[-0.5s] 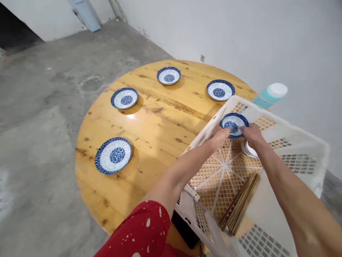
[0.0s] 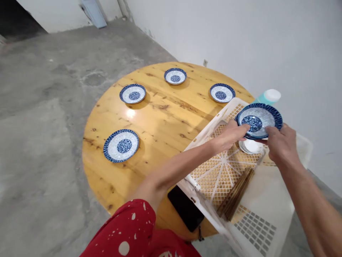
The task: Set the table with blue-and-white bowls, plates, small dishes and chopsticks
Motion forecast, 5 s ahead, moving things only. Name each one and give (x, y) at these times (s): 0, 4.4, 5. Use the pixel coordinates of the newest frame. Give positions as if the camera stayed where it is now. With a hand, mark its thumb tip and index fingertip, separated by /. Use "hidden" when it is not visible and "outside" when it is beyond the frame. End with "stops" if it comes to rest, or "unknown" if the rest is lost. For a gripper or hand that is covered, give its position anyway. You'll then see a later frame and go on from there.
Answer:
blue-and-white bowl: (259, 120) (172, 105) (172, 105)
left hand: (251, 127)/(252, 127) outside/(6, 166) (38, 114)/(51, 117)

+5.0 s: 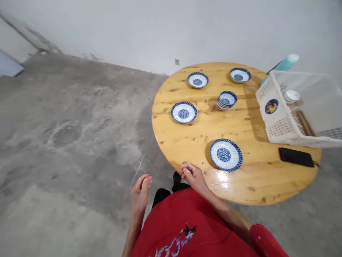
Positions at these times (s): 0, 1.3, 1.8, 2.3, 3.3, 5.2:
blue-and-white bowl: (227, 99) (227, 99) (226, 98) (233, 106) (230, 154) (225, 153)
left hand: (148, 179)/(149, 177) (215, 89)/(212, 93) unknown

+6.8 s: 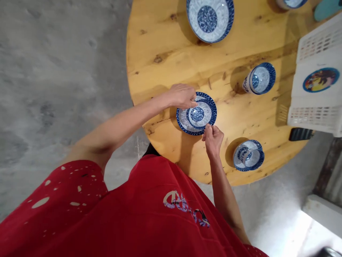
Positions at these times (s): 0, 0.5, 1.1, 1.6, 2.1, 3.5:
left hand: (194, 105)/(189, 106) (191, 104)/(191, 107) (191, 104)/(191, 106) (174, 86)/(168, 96) (126, 140)/(126, 143) (10, 106)/(21, 111)
right hand: (208, 124)/(207, 135) (205, 125)/(203, 133) (204, 126)/(202, 133) (205, 136)/(199, 143) (183, 163)/(179, 167) (103, 131)/(104, 136)

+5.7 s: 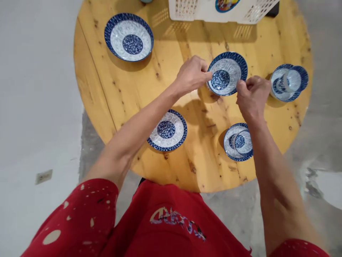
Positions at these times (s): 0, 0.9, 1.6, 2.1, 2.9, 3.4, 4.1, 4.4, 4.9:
blue-and-white bowl: (227, 74) (165, 131) stops
left hand: (205, 78)/(201, 84) (152, 127)/(150, 130) (151, 126)/(153, 127) (137, 117)/(134, 123) (87, 170)/(93, 172) (18, 145)/(30, 148) (36, 90)/(46, 98) (108, 66)/(110, 76) (194, 69)/(194, 74)
right hand: (237, 86)/(235, 97) (174, 139)/(177, 148) (172, 140)/(172, 150) (176, 146)/(176, 153) (163, 171)/(163, 174) (126, 162)/(130, 165) (91, 144)/(96, 151) (155, 104)/(149, 114) (221, 90)/(220, 90)

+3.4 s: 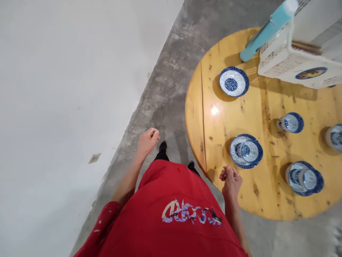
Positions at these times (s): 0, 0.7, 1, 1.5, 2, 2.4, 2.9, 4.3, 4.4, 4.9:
blue-and-white bowl: (291, 123) (291, 123) (291, 123) (292, 120) (275, 110) (248, 78) (235, 79) stops
left hand: (158, 133)/(160, 136) (190, 103)/(189, 108) (241, 100)/(235, 104) (281, 111)/(277, 113) (272, 102)/(265, 105) (245, 69)/(240, 70) (234, 69)/(229, 72) (233, 68)/(232, 72) (237, 63)/(232, 69) (205, 52)/(202, 58)
right hand: (228, 166)/(225, 169) (218, 147)/(212, 151) (273, 132)/(263, 136) (295, 129)/(293, 129) (275, 121)/(271, 121) (249, 89)/(247, 89) (238, 86)/(238, 88) (238, 83)/(236, 87) (241, 81)/(237, 87) (230, 93)/(224, 102)

